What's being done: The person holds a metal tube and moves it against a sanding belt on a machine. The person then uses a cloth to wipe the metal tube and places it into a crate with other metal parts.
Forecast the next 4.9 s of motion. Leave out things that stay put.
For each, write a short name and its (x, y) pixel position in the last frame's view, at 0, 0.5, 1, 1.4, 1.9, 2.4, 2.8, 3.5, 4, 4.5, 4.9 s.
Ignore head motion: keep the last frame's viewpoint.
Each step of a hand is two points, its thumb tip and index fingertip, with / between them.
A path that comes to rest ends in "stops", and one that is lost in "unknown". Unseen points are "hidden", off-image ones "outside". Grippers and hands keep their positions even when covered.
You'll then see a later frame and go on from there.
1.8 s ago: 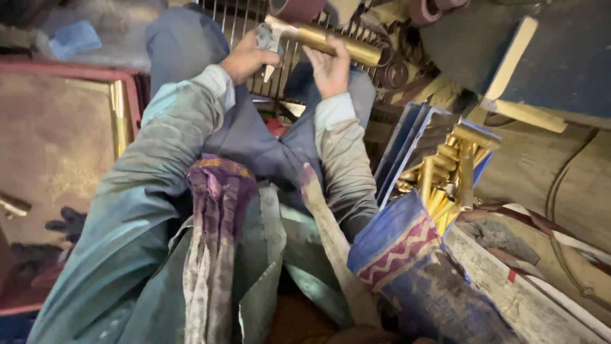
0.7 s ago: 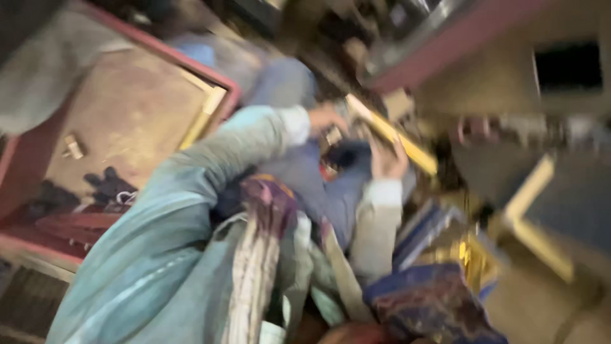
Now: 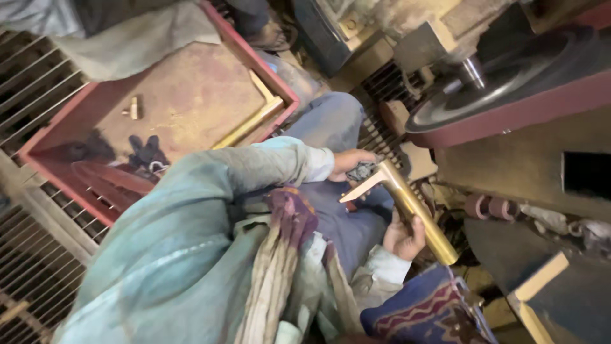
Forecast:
brass tube with angled spout: (417, 212) (407, 202) (406, 202) (400, 202) (396, 192) (403, 196) (398, 191) (400, 245) (415, 239) (405, 206) (400, 203)
small grey cloth: (363, 172) (363, 169) (367, 173) (360, 174) (356, 165) (359, 167) (357, 165) (361, 182) (367, 196) (366, 178) (360, 179)
left hand: (374, 155)/(381, 168) (375, 156)/(377, 164) (373, 160)/(379, 168) (364, 160)/(369, 169) (365, 153)/(370, 161) (365, 155)/(369, 156) (364, 157)/(367, 165) (361, 196)/(375, 175) (365, 217)/(389, 199) (364, 197)/(375, 170) (361, 198)/(371, 177)
right hand: (417, 218)/(419, 202) (412, 207)/(416, 197) (410, 206)/(409, 201) (402, 203)/(399, 197) (399, 197)/(398, 191) (402, 203)/(403, 196) (401, 197)/(395, 190) (405, 271)/(419, 245) (419, 258)/(431, 237) (408, 216)/(412, 207) (405, 211)/(405, 205)

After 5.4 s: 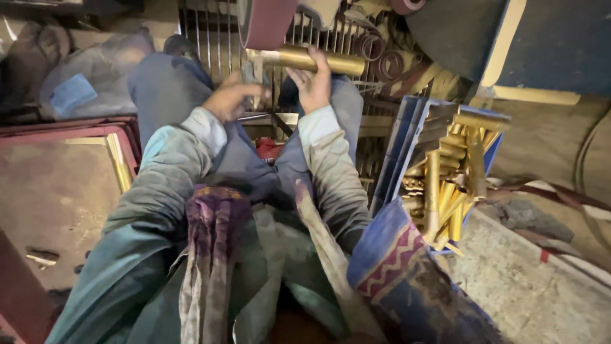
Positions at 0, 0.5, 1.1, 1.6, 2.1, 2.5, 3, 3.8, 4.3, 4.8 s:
brass tube with angled spout: (307, 59) (311, 49) (296, 51) (304, 106) (269, 105) (190, 63) (112, 123) (104, 134) (120, 153) (120, 153)
small grey cloth: (248, 74) (248, 66) (237, 79) (217, 89) (173, 63) (146, 142) (60, 162) (74, 127) (182, 135) (214, 130)
left hand: (263, 88)/(261, 73) (261, 84)/(255, 45) (249, 73)/(251, 71) (240, 112)/(239, 74) (211, 85)/(167, 48) (186, 156)/(164, 110) (94, 171)/(62, 149) (84, 120)/(80, 113) (161, 166)/(134, 128) outside
right hand: (317, 51)/(308, 45) (319, 51)/(316, 45) (303, 46)/(297, 43) (321, 131)/(315, 109) (268, 208)/(258, 148) (174, 200)/(175, 123) (177, 177)/(166, 156) (179, 169)/(169, 149) (213, 127)/(207, 113) (213, 133)/(218, 114)

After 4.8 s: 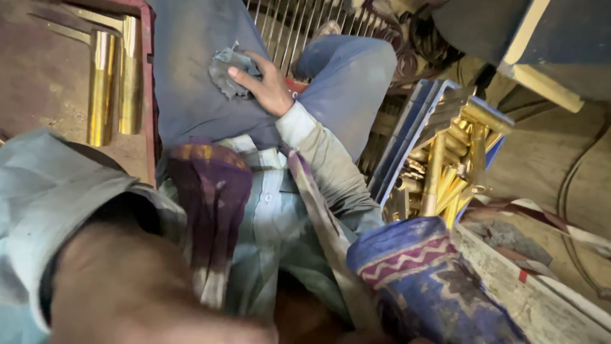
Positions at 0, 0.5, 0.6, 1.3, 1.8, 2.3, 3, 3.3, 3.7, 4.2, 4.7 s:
small grey cloth: (232, 73) (232, 70) (233, 70) (233, 66) (240, 68) (248, 67) (245, 61) (244, 59) (248, 67) stops
left hand: outside outside/(224, 339) outside/(231, 331) outside/(267, 314) outside/(260, 311) outside/(237, 324) outside/(193, 314) outside/(193, 312) (202, 343)/(250, 296) (180, 325)/(259, 297) (167, 302)/(270, 175)
right hand: (233, 74)/(238, 56) (232, 69)/(238, 58) (232, 68)/(238, 56) (234, 65)/(237, 56) (240, 64)/(245, 57) (248, 60)/(250, 53) (246, 57)/(245, 52) (246, 58)/(245, 51) (248, 59)/(247, 49) stops

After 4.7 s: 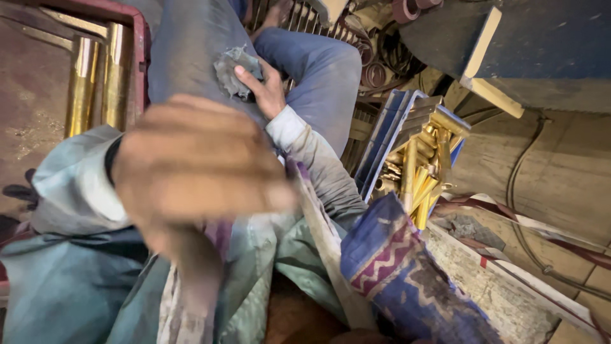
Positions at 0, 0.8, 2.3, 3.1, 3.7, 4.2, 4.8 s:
small grey cloth: (238, 73) (192, 62) (164, 57) (265, 97) (207, 69) (200, 59) (194, 50)
brass tube with angled spout: (444, 159) hidden (446, 109) (328, 86) (246, 6) (217, 25) outside
left hand: (193, 309)/(285, 188) (216, 71)/(206, 45) (168, 42)/(178, 36) (272, 90)/(282, 68) (201, 33)/(215, 33) (252, 61)/(250, 27) (188, 8)/(203, 3)
right hand: (240, 72)/(239, 60) (214, 88)/(215, 48) (429, 103)/(445, 108) (360, 133)/(355, 116) (267, 102)/(279, 77) (277, 108)/(279, 88) (260, 88)/(276, 48)

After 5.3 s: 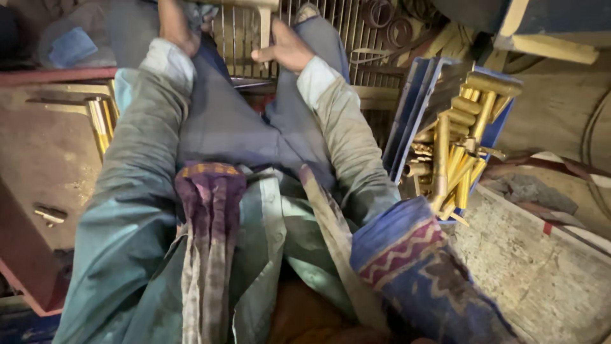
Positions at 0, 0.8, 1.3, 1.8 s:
small grey cloth: (200, 15) (210, 24) (211, 19) (211, 14)
brass tube with angled spout: (234, 2) (253, 11) (281, 20) (262, 3)
left hand: outside outside/(204, 3) unknown
right hand: (256, 53)/(254, 21) (267, 60)/(268, 30) (269, 42)/(282, 15) (264, 60)/(252, 22)

